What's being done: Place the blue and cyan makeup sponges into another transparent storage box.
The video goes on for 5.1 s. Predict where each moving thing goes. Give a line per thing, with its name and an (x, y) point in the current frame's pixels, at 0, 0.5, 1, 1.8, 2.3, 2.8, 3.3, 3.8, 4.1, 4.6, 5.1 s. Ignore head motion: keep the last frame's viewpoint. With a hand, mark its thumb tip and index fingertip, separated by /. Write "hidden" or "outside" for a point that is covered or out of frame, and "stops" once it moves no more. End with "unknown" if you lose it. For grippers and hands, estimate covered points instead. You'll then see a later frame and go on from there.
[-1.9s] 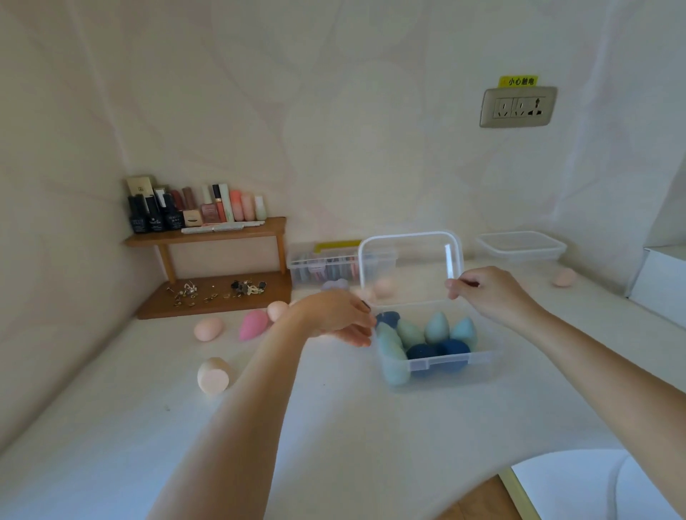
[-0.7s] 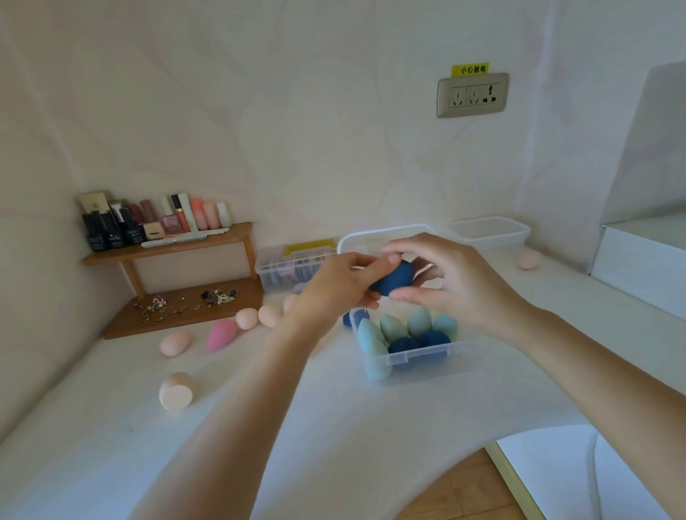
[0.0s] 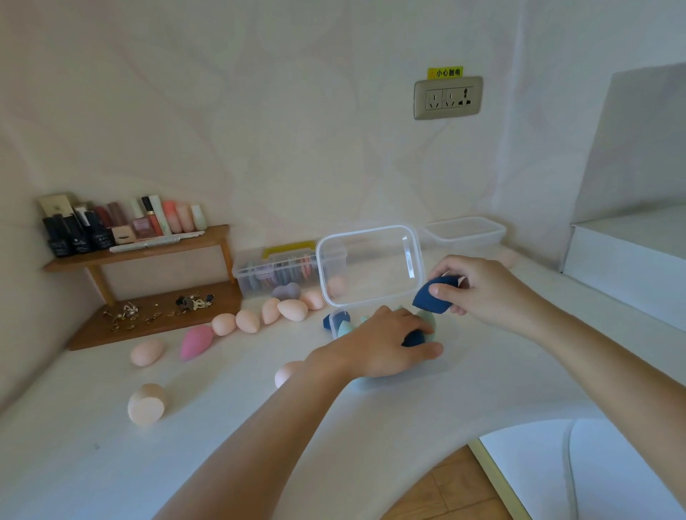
clear plastic box with hinged lid: (391, 341) (383, 342) (386, 345) (393, 351) (391, 346) (358, 336) (345, 343) stops
dark blue makeup sponge: (436, 295) (423, 326) (428, 354) (437, 362) (378, 332) stops
pale pink makeup sponge: (287, 375) (287, 375) (287, 375) (287, 375) (329, 398) (286, 373) (275, 326) (302, 302) (307, 308) (303, 327) (313, 330)
left hand: (442, 344)/(430, 342) (427, 362)/(408, 356) (420, 365)/(404, 348) (416, 366)/(408, 320) (349, 393)/(334, 332) (301, 379)/(297, 361) (285, 340)/(274, 324) (295, 330)/(276, 308) (298, 363)/(294, 336) (300, 363)/(284, 332) (300, 363)/(286, 332)
right hand: (432, 287)/(430, 284) (418, 341)/(411, 336) (423, 352)/(421, 354) (425, 331)/(429, 332) (439, 320)/(425, 316) (398, 305)/(384, 305) (318, 290)/(329, 290) (308, 322)/(300, 294) (315, 323)/(303, 305) (314, 340)/(313, 322) (301, 333)/(309, 319)

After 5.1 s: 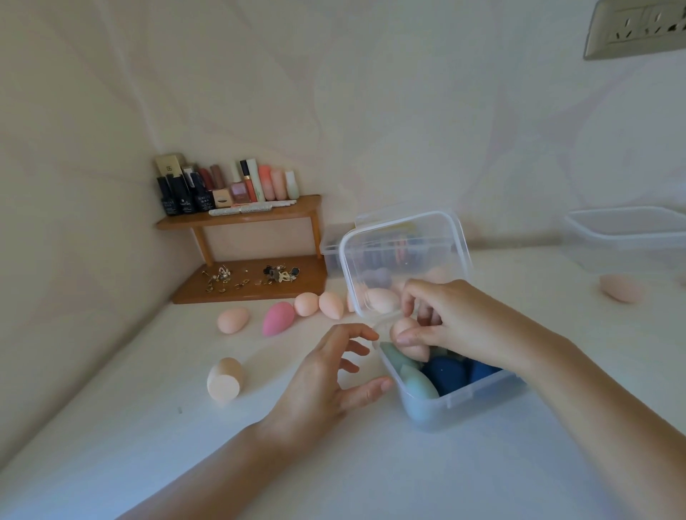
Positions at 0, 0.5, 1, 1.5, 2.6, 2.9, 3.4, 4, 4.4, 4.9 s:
clear plastic box with hinged lid: (452, 365) (452, 365) (455, 357) (458, 360) (446, 379) (387, 399) (328, 418) (325, 412) stops
dark blue makeup sponge: (431, 324) (431, 324) (431, 324) (431, 324) (431, 324) (431, 324) (431, 324) (431, 324) (431, 324) (415, 288)
pale pink makeup sponge: (411, 339) (404, 342) (338, 335) stops
peach makeup sponge: (233, 319) (233, 319) (261, 303) (484, 321) (463, 368) (406, 380) (341, 392) (343, 401) (332, 389) (332, 389)
pale pink makeup sponge: (621, 287) (621, 287) (621, 287) (621, 287) hidden hidden (395, 292) (362, 357) (355, 353) (355, 353)
left hand: (392, 380)/(376, 334) (298, 311)/(293, 296) (266, 306)/(268, 289) (472, 326)/(486, 301) (476, 367)/(472, 364) (417, 367)/(410, 368) (358, 385)/(345, 363) (347, 370)/(334, 375) (332, 349)/(333, 365) (308, 352)/(332, 363)
right hand: (394, 338)/(406, 322) (405, 323)/(402, 323) (445, 269)/(458, 284) (467, 293)/(483, 294) (606, 289)/(612, 271) (571, 287)/(576, 270) (396, 287)/(397, 269) (364, 340)/(361, 342) (404, 281)/(424, 292) (411, 286)/(404, 280)

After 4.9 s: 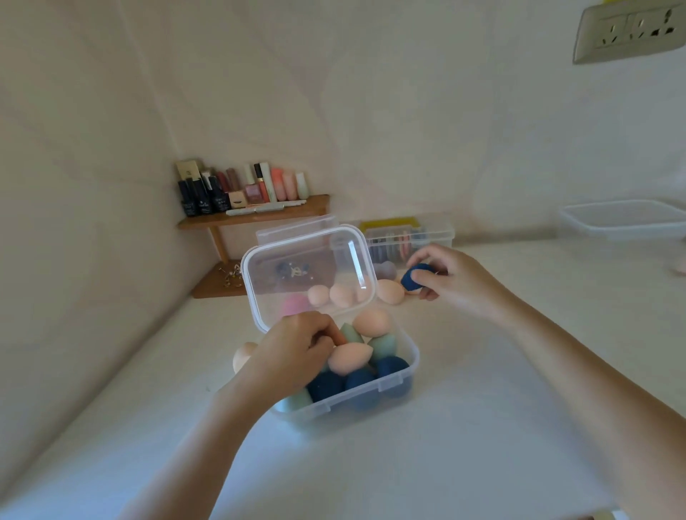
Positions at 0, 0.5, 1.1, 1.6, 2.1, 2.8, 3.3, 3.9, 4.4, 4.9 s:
clear plastic box with hinged lid: (341, 373) (341, 373) (341, 373) (339, 367) (382, 331) (395, 329) (401, 329) (393, 334) (385, 339) (387, 343)
dark blue makeup sponge: (418, 277) (366, 365) (361, 367) (412, 320) stops
bright pink makeup sponge: (295, 306) (295, 306) (295, 306) (295, 306) (293, 307) (368, 322) (374, 335) (379, 325) (356, 340) (356, 340)
left hand: (323, 334)/(344, 344) (321, 336)/(345, 344) (324, 333)/(347, 339) (255, 274)/(252, 306) (290, 294)/(286, 285) (380, 328)/(382, 293) (400, 356)/(410, 324) (386, 348)/(406, 308) (321, 285)/(310, 271) (386, 387)/(382, 295)
right hand: (415, 275)/(408, 269) (358, 357)/(357, 351) (360, 361)/(359, 359) (377, 316)/(396, 304) (429, 302)/(424, 290) (435, 290)/(430, 284) (401, 333)/(408, 331) (406, 208)/(427, 206) (402, 231)/(400, 221) (418, 365)/(403, 312)

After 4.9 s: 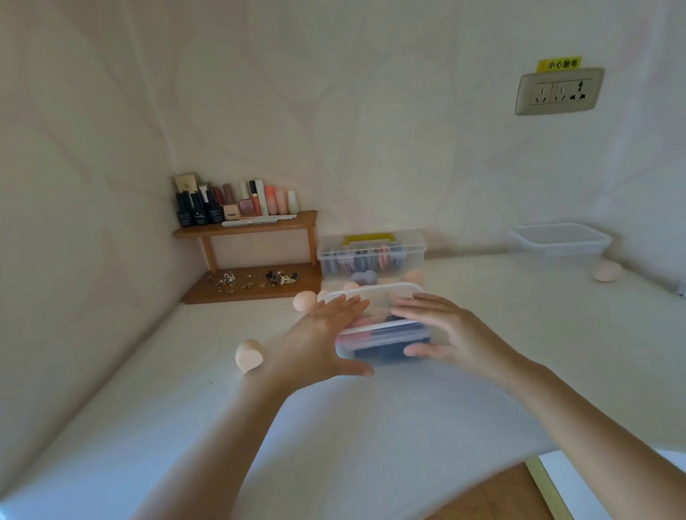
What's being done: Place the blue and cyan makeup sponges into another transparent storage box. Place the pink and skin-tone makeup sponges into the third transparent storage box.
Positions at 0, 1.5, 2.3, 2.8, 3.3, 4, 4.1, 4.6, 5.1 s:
clear plastic box with hinged lid: (377, 330) (460, 326) (468, 254) stops
clear plastic box with hinged lid: (558, 248) (558, 248) (558, 248) (558, 248) (556, 247) (552, 199) (552, 215) (464, 315) (447, 344)
left hand: (376, 369)/(370, 294) (448, 348)/(459, 305) (456, 262)/(473, 240) (446, 262)/(463, 233) (487, 289)/(486, 293) (483, 275)/(466, 261) (493, 276)/(459, 254) (472, 354)/(402, 264) (438, 341)/(422, 308)
right hand: (402, 349)/(388, 307) (523, 301)/(519, 297) (554, 308)/(573, 316) (561, 274)/(575, 247) (561, 258)/(561, 236) (565, 199)/(569, 182) (568, 213)/(569, 195) (477, 328)/(473, 303) (438, 317)/(421, 293)

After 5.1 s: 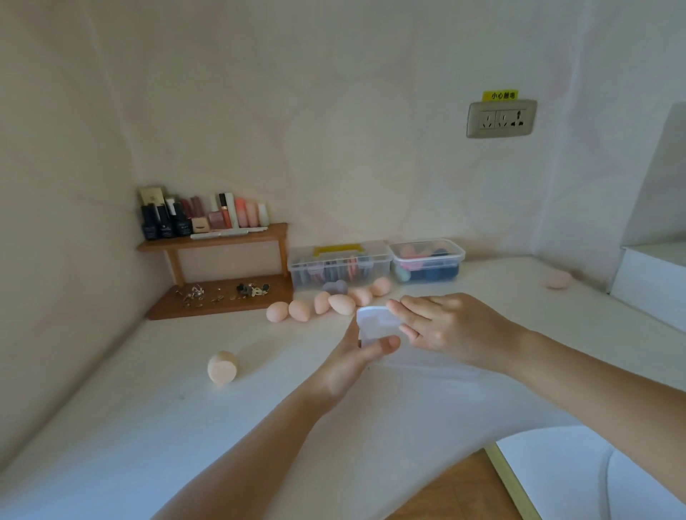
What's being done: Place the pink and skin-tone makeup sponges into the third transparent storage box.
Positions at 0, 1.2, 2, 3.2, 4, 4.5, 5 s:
clear plastic box with hinged lid: (413, 343) (447, 356) (432, 344) (419, 356) (419, 358) (421, 356) (379, 371)
pale pink makeup sponge: (558, 280) (558, 280) hidden (387, 347) (382, 344) (382, 345) (335, 358)
beige flat-cut makeup sponge: (223, 368) (223, 368) (223, 368) (223, 368) (223, 368) (221, 371) (274, 298)
left hand: (405, 340)/(390, 312) (434, 392)/(413, 338) (423, 374)/(401, 323) (393, 347)/(377, 315) (371, 339)/(368, 324) (231, 355)/(209, 360) (284, 303)/(275, 296)
right hand: (403, 318)/(388, 296) (439, 297)/(441, 296) (584, 329)/(592, 327) (391, 347)/(386, 339) (393, 351)/(391, 342) (390, 350)/(390, 342) (345, 335)/(343, 351)

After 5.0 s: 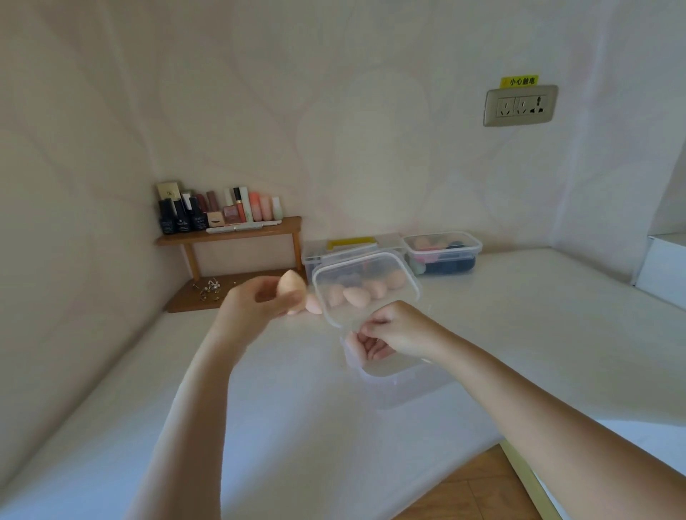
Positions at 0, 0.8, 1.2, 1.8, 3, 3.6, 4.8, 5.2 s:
clear plastic box with hinged lid: (399, 362) (445, 347) stops
pale pink makeup sponge: (355, 348) (348, 363) (347, 361) (360, 352) (405, 332) (416, 345) hidden hidden
beige flat-cut makeup sponge: (292, 289) (375, 339) (371, 356) (382, 346) (424, 335) (426, 338) (422, 332) (421, 332)
peach makeup sponge: (295, 307) (295, 307) (295, 307) (295, 307) (282, 294) (425, 307) (440, 325) (439, 322)
left hand: (302, 294)/(293, 287) (360, 347)/(359, 330) (355, 341)/(360, 330) (368, 335)/(352, 326) (289, 292)/(274, 293) (430, 320)/(419, 296) (421, 330)/(421, 305) (421, 328)/(421, 305)
right hand: (363, 327)/(360, 342) (358, 319)/(366, 346) (375, 360)/(369, 347) (385, 337)/(378, 333) (421, 327)/(401, 338) (411, 290)/(418, 312) (442, 331)/(437, 315) (435, 328)/(439, 321)

